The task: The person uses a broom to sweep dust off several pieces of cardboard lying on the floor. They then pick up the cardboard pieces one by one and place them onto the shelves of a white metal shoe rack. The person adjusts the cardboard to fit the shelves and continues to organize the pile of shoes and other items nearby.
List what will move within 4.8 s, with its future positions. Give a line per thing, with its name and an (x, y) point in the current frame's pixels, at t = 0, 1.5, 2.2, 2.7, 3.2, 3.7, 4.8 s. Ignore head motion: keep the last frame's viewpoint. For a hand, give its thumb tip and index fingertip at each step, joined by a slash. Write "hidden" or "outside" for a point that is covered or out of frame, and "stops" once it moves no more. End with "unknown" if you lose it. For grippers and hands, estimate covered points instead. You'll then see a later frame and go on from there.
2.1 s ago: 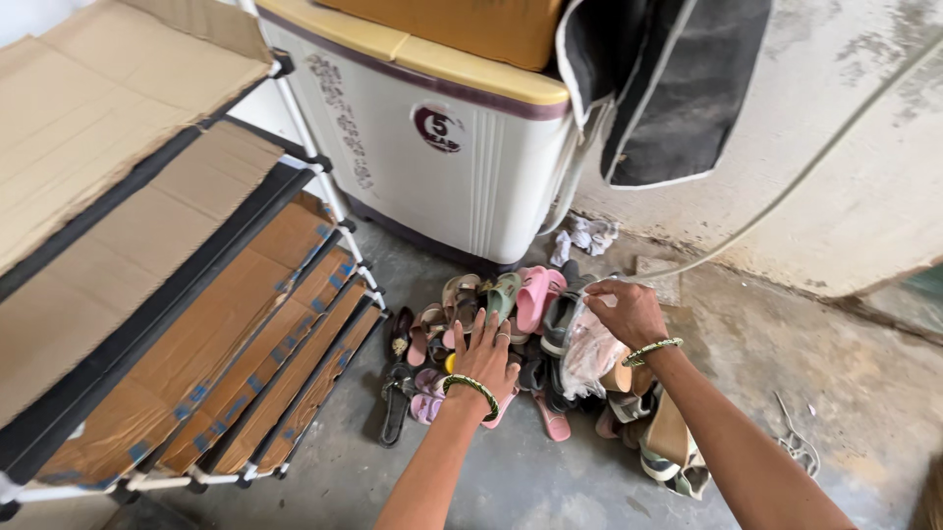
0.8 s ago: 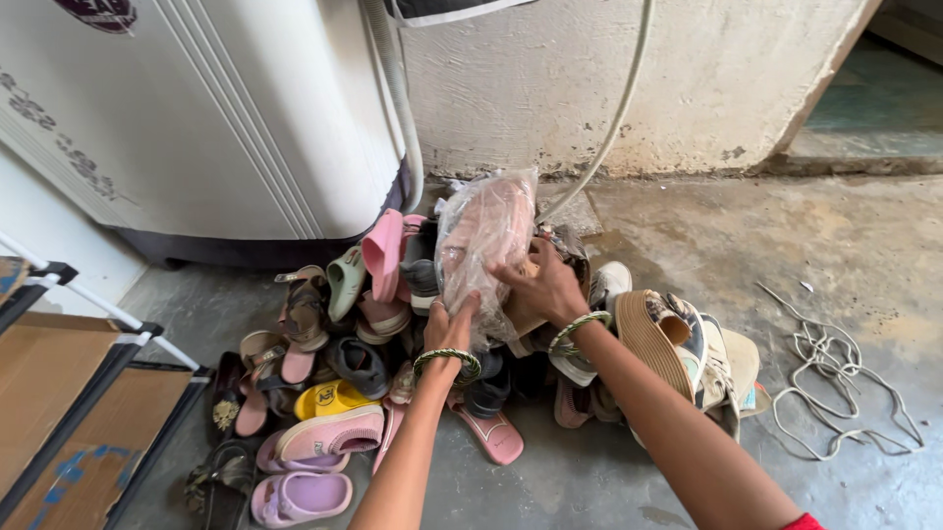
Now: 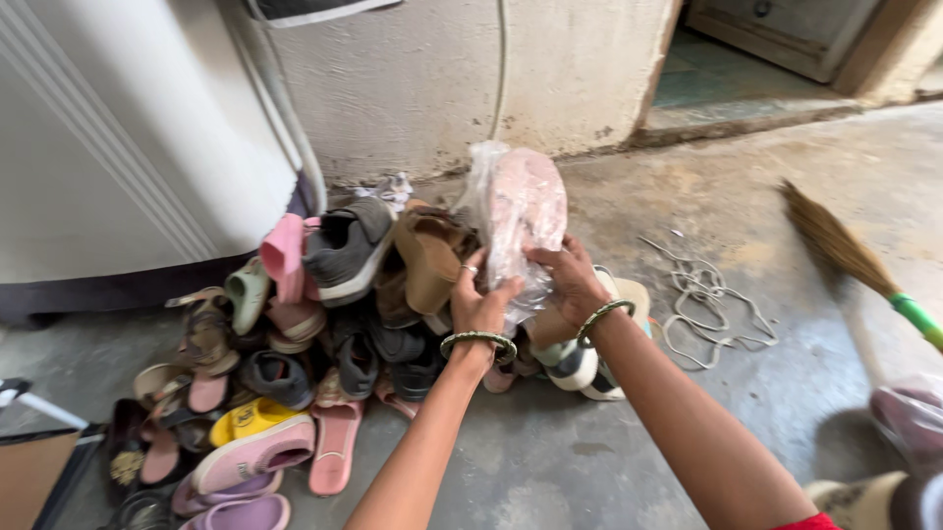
pink footwear in clear plastic bag: (516, 224) (665, 395) stops
left hand: (517, 281)/(493, 251) (563, 323)/(534, 284) (410, 326)/(372, 300) outside outside outside outside
right hand: (528, 248)/(544, 230) (598, 266)/(596, 264) (390, 308)/(392, 297) outside/(23, 496) outside outside outside

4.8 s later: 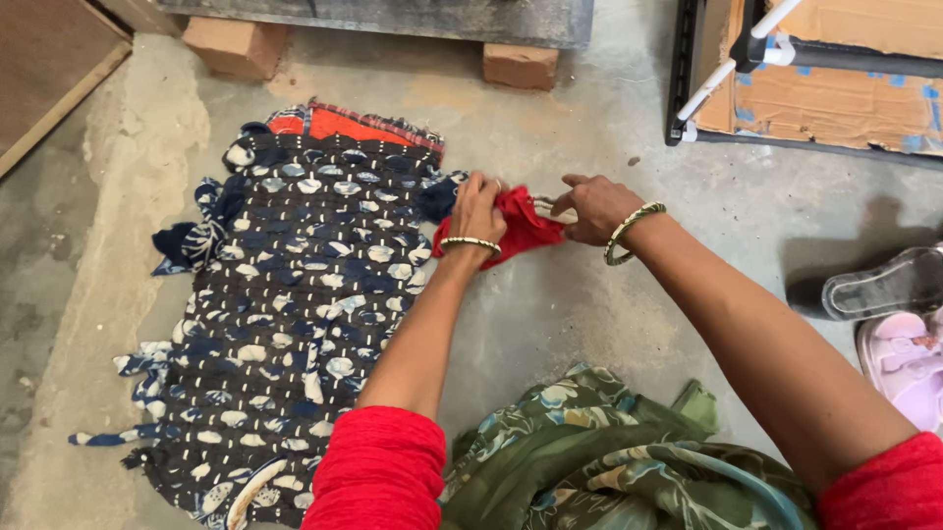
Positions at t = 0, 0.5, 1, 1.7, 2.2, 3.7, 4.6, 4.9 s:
red cloth: (516, 225) (539, 169) (559, 164) (522, 188) (509, 171) hidden hidden hidden
beige rag: (554, 209) (573, 145) (642, 113) (699, 98) (867, 106) outside outside outside
left hand: (494, 210)/(504, 191) (491, 143)/(492, 118) (459, 153)/(446, 146) (488, 119)/(454, 100) (887, 94)/(859, 72) outside outside outside
right hand: (572, 233)/(553, 211) (579, 152)/(581, 147) (619, 72)/(620, 41) (727, 20)/(702, 4) outside outside outside outside

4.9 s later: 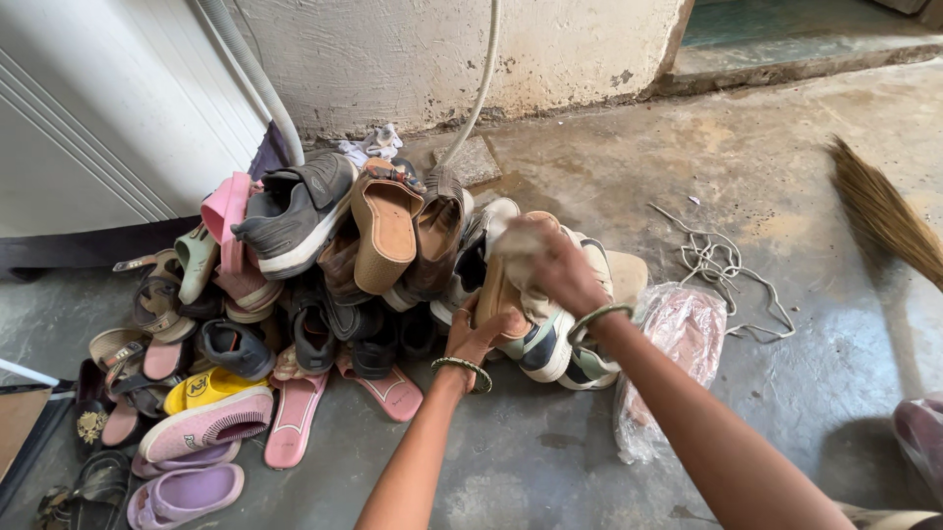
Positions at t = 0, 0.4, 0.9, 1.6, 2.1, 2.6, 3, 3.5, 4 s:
beige rag: (519, 247) (571, 293) (508, 289) (587, 293) (509, 293) (515, 289) (589, 270) (501, 263) hidden
tan wedge sandal with bow: (504, 287) (516, 273) (518, 266) (512, 276) (511, 270) (512, 274) (515, 278) (512, 283) (520, 283)
left hand: (511, 316)/(483, 291) (506, 312)/(482, 295) (499, 314)/(480, 300) (500, 315)/(479, 300) (504, 316)/(482, 302) (503, 321)/(480, 303) (512, 318)/(480, 300) (514, 325)/(483, 302) (529, 338)/(480, 302)
right hand: (531, 262)/(521, 234) (600, 297)/(587, 283) (526, 320)/(496, 294) (597, 310)/(592, 309) (521, 319)/(518, 304) (516, 304)/(523, 295) (589, 270)/(595, 264) (514, 285)/(505, 258) (541, 276)/(536, 267)

